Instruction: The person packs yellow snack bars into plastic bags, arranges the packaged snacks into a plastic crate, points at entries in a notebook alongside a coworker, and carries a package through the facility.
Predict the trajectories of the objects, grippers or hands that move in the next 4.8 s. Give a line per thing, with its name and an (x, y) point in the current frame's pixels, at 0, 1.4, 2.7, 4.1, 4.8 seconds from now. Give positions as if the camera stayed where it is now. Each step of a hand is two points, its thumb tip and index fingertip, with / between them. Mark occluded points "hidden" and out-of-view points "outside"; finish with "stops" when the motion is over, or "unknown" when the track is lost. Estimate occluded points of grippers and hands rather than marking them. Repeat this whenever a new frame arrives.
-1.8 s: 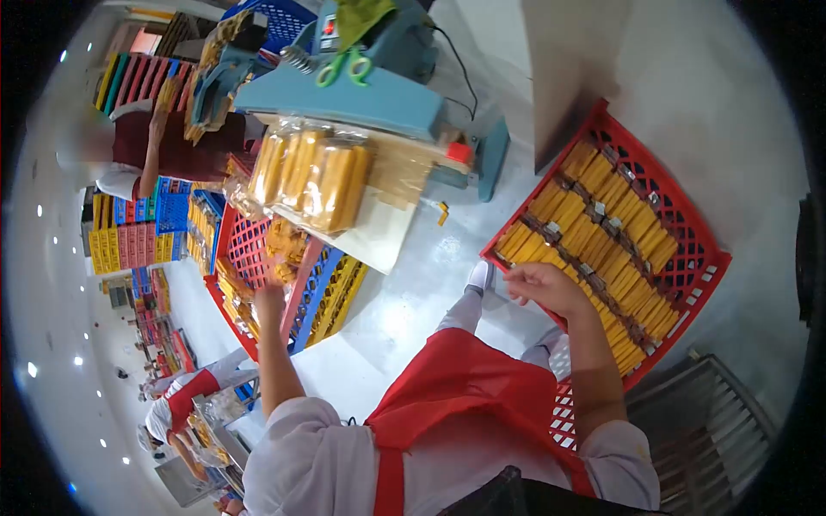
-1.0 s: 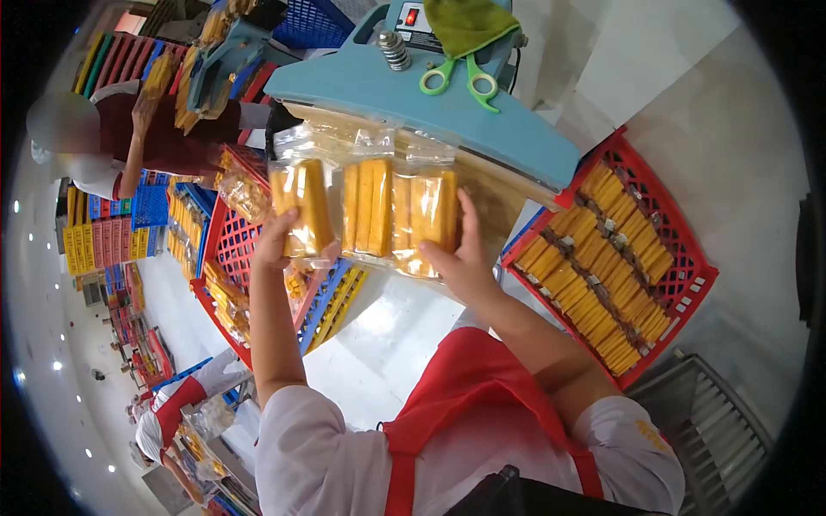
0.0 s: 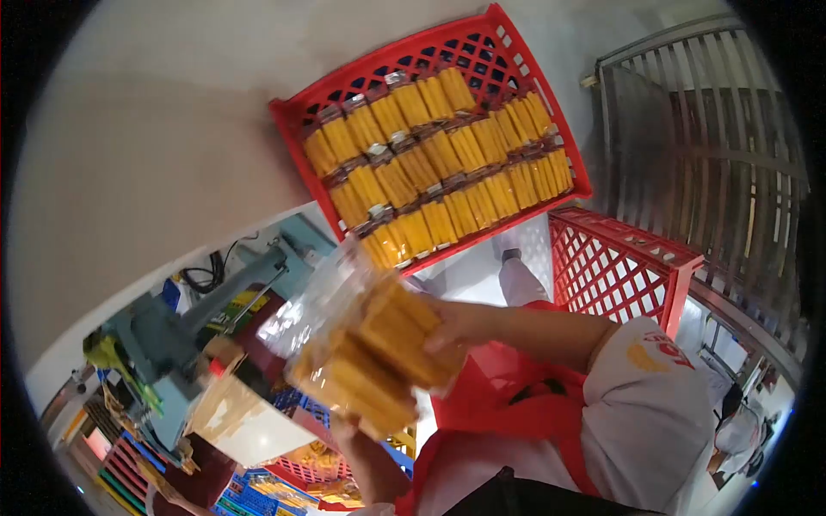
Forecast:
bunch of bagged yellow snack bars: (370, 348) (447, 112) (499, 77) (491, 178) hidden
left hand: (343, 373)/(343, 354) (449, 118)/(442, 109) (462, 171)/(447, 151) (426, 458)/(421, 454) (327, 489)/(326, 485)
right hand: (429, 351)/(382, 314) (467, 124)/(452, 106) (507, 62)/(526, 43) (494, 256)/(499, 256) (400, 377)/(408, 369)

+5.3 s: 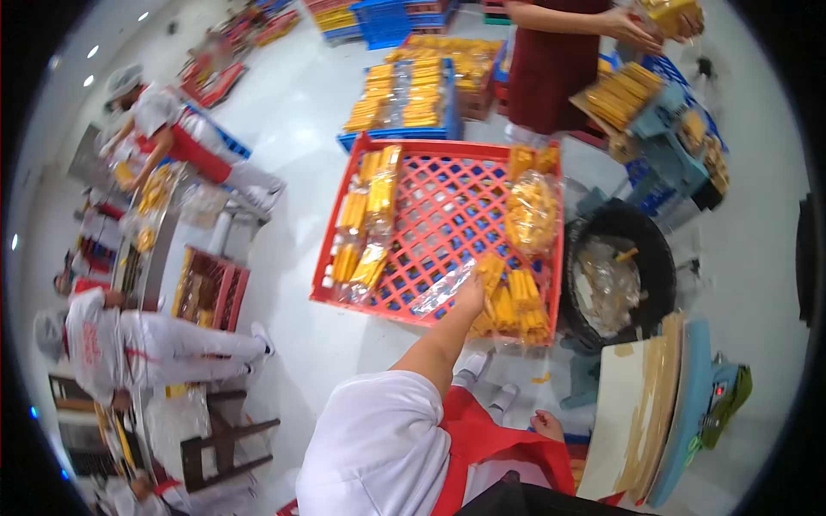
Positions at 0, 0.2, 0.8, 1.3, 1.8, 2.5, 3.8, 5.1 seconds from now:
clear bag of yellow snack bars: (480, 276) (468, 276) (471, 436) (515, 429) (500, 418) (380, 429) (178, 234) (177, 198)
left hand: (482, 282)/(478, 276) (466, 270)/(469, 265) (448, 395)/(478, 396) (494, 399)/(488, 304) (510, 451)/(451, 364) (380, 468)/(328, 400) (206, 365)/(207, 361) (215, 349)/(219, 355)
right hand: (531, 419)/(535, 414) (540, 393)/(542, 383) (504, 393)/(477, 376) (536, 454)/(525, 381) (506, 431)/(510, 377) (423, 418)/(394, 417) (182, 243)/(192, 234) (181, 207)/(188, 199)

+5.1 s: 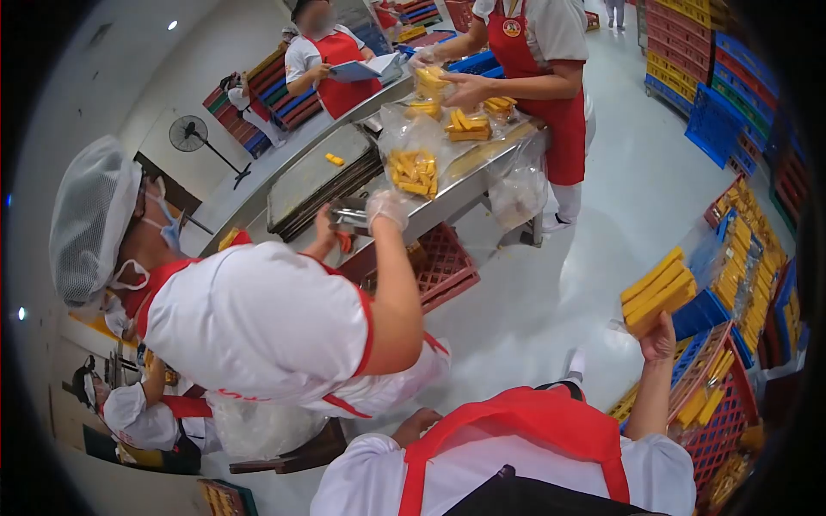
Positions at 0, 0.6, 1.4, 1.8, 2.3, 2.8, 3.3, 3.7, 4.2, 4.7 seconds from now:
clear bag of yellow snack bars: (662, 289) (728, 209) (719, 140) (700, 100) (645, 51) (590, 23) (522, 18) (499, 19) (488, 22) (485, 22)
left hand: (445, 418)/(442, 423) (534, 322)/(527, 330) (627, 183)/(622, 188) (639, 136)/(637, 138) (601, 96)/(600, 100) (553, 93)/(554, 98) (566, 118)/(568, 125) (511, 80)/(511, 84) (472, 40)/(467, 41) (463, 45)/(457, 47)
right hand: (662, 315)/(655, 290) (730, 228)/(721, 218) (722, 150)/(716, 145) (705, 104)/(701, 104) (651, 55)/(646, 55) (595, 24)/(591, 27) (529, 18)/(523, 21) (507, 17)/(500, 21) (496, 20)/(489, 24) (493, 20)/(486, 24)

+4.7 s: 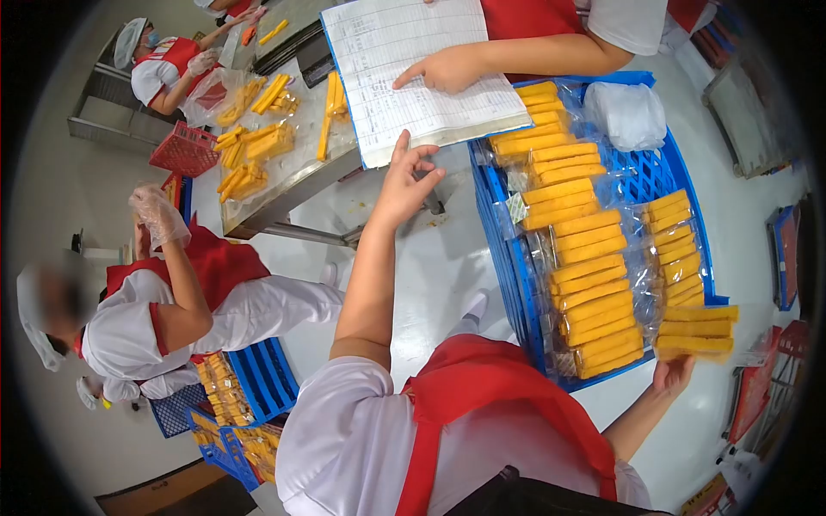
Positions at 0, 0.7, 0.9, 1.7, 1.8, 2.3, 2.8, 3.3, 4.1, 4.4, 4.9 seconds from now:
clear bag of yellow snack bars: (700, 333) (701, 328) (699, 327) (703, 330) (705, 330) (706, 327) (706, 325) (708, 324) (705, 330) (706, 334) (708, 353)
left hand: (442, 173)/(437, 150) (440, 179)/(434, 160) (438, 182)/(433, 163) (440, 188)/(436, 173) (439, 190)/(436, 175) (437, 187)/(430, 174) (431, 150)/(417, 151) (433, 140)/(415, 140) (436, 132)/(416, 135) (436, 132)/(414, 131) (437, 133)/(408, 119)
right hand: (691, 364)/(695, 333) (689, 360)/(694, 328) (688, 358)/(693, 326) (692, 361)/(696, 328) (693, 360)/(696, 327) (694, 358)/(698, 326) (694, 360)/(697, 327) (696, 356)/(699, 322) (694, 365)/(698, 326) (693, 369)/(699, 332) (692, 388)/(702, 348)

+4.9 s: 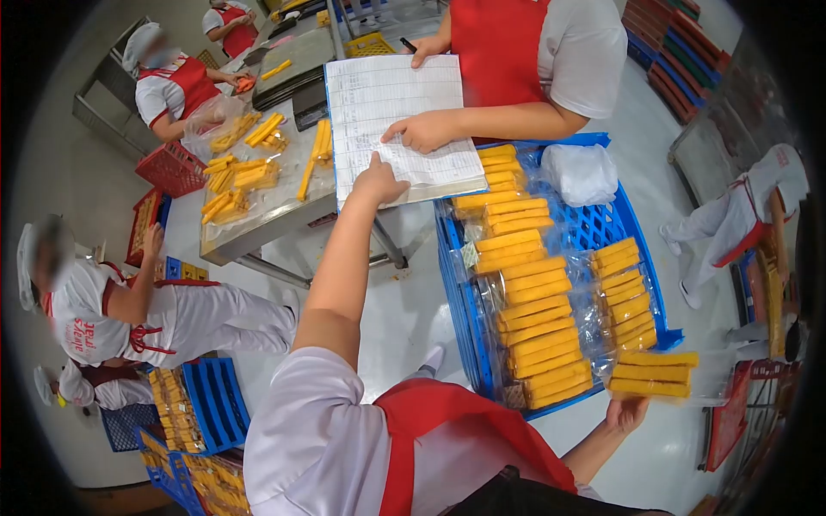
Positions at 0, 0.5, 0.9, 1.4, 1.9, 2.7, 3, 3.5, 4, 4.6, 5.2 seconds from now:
clear bag of yellow snack bars: (658, 374) (658, 377) (659, 377) (658, 384) (655, 395) (650, 410) (652, 415) (653, 414) (653, 413) (651, 409) (652, 406)
right hand: (645, 407)/(652, 371) (646, 406)/(653, 371) (645, 408)/(653, 372) (645, 415)/(653, 380) (640, 422)/(651, 382) (635, 438)/(650, 392) (633, 441)/(651, 396) (634, 440)/(652, 397) (635, 438)/(652, 394) (638, 433)/(651, 390) (639, 430)/(651, 387)

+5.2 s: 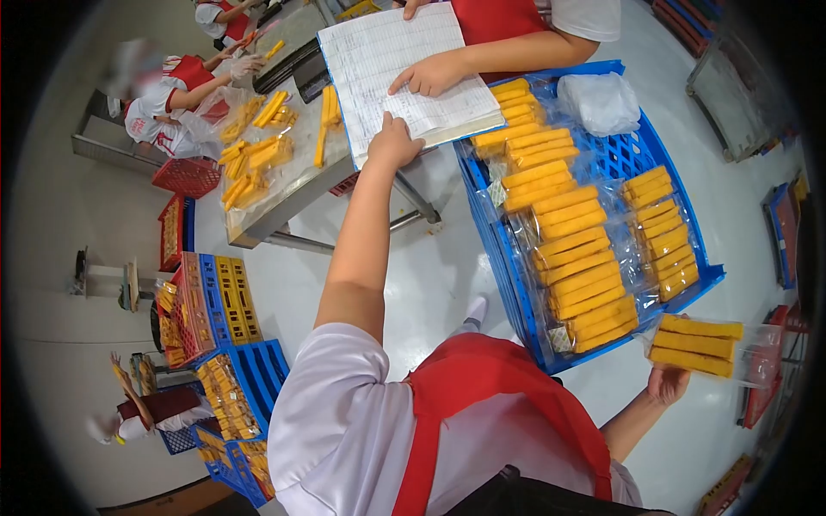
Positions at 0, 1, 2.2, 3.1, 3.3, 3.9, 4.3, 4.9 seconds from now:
clear bag of yellow snack bars: (700, 347) (601, 276) hidden hidden hidden hidden hidden hidden
open notebook with blue cover: (405, 81) (403, 87) (315, 97) (303, 85) stops
left hand: (421, 145)/(402, 133) (398, 138)/(415, 144) (258, 118)/(266, 113) (255, 112)/(256, 101) (253, 108)/(254, 95) stops
right hand: (688, 375)/(697, 326) (608, 290)/(604, 279) (326, 94)/(320, 88) (295, 81)/(279, 67) (295, 79)/(277, 63) stops

